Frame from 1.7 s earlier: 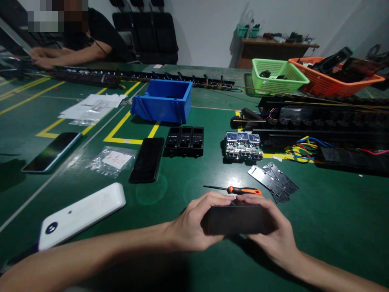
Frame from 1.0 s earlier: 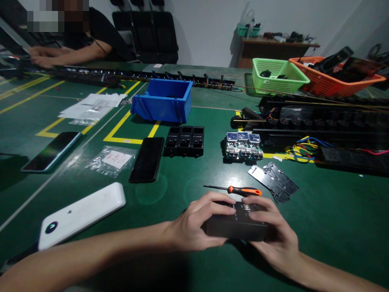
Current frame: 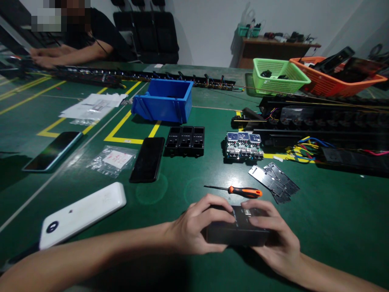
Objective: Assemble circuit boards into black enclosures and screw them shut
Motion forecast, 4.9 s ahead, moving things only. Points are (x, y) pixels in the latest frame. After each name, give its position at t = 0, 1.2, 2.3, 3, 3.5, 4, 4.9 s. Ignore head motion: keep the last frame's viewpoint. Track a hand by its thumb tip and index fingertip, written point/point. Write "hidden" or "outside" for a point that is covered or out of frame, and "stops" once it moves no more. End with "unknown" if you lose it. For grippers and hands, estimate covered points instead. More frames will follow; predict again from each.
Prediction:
black plastic enclosure: (238, 227) (238, 216) (237, 217) (235, 215) (235, 215) (233, 211) (232, 224)
left hand: (228, 248)/(235, 221) (229, 235)/(229, 193) (232, 242)/(232, 198) (229, 232)/(230, 200) (229, 227)/(227, 198) (231, 221)/(224, 199) (235, 241)/(228, 212)
right hand: (248, 237)/(252, 225) (244, 231)/(248, 204) (251, 218)/(246, 197) (256, 213)/(245, 202) (249, 218)/(244, 203) (239, 224)/(239, 196) (239, 243)/(232, 223)

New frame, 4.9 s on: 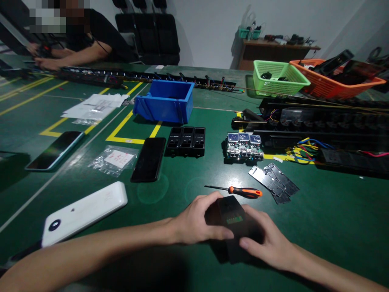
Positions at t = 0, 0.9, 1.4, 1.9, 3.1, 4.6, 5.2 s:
black plastic enclosure: (233, 223) (227, 212) (209, 193) (204, 180) (201, 177) (204, 176) (200, 171)
orange and black screwdriver: (236, 191) (236, 191) (238, 192) (254, 198) (245, 193) (250, 186) (245, 183)
left hand: (236, 240)/(228, 212) (228, 215)/(228, 195) (210, 189)/(214, 179) (215, 188)/(208, 173) (218, 191)/(211, 178) (217, 174)/(218, 172) (205, 161)/(210, 167)
right hand: (239, 242)/(233, 222) (247, 218)/(239, 201) (244, 200)/(239, 188) (256, 204)/(252, 195) (247, 198)/(238, 193) (258, 175)/(250, 177) (246, 179)/(245, 190)

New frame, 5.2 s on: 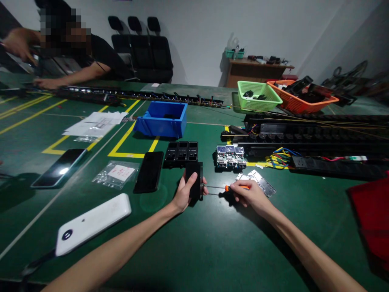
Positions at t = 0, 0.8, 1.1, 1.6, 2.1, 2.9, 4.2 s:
right hand: (230, 185)/(231, 194) (229, 188)/(229, 190) (229, 189)/(228, 190) (231, 189)/(228, 189) (233, 192)/(225, 191) (232, 198)/(223, 189) (232, 199)/(223, 191)

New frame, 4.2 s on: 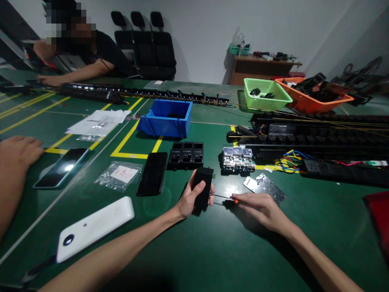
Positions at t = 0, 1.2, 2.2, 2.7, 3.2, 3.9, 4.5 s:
right hand: (242, 207)/(232, 197) (243, 204)/(235, 197) (242, 196)/(241, 199) (243, 200)/(240, 194) (243, 194)/(242, 202) (242, 199)/(239, 194) (240, 198)/(238, 199)

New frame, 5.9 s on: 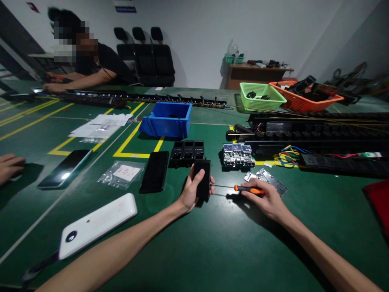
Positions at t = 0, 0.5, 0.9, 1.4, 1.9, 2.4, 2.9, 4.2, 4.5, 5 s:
right hand: (243, 192)/(242, 189) (246, 182)/(246, 193) (244, 190)/(242, 186) (249, 181)/(241, 184) (242, 192)/(240, 190) (243, 192)/(242, 191) (241, 192)/(239, 197) (241, 198)/(236, 192) (243, 198)/(235, 197) (243, 195)/(238, 189)

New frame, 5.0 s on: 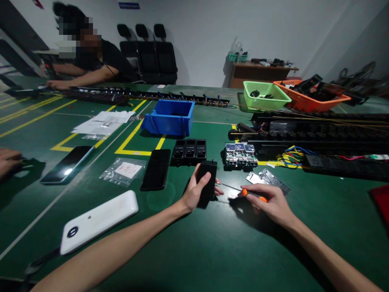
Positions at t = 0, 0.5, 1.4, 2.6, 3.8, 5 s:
left hand: (210, 173)/(210, 170) (213, 175)/(212, 171) (222, 189)/(216, 174) (221, 189)/(212, 171) (219, 187)/(210, 169) (222, 192)/(213, 173)
right hand: (246, 195)/(241, 189) (247, 196)/(242, 190) (250, 197)/(244, 193) (250, 202)/(242, 195) (248, 200)/(241, 191) (248, 200)/(240, 195)

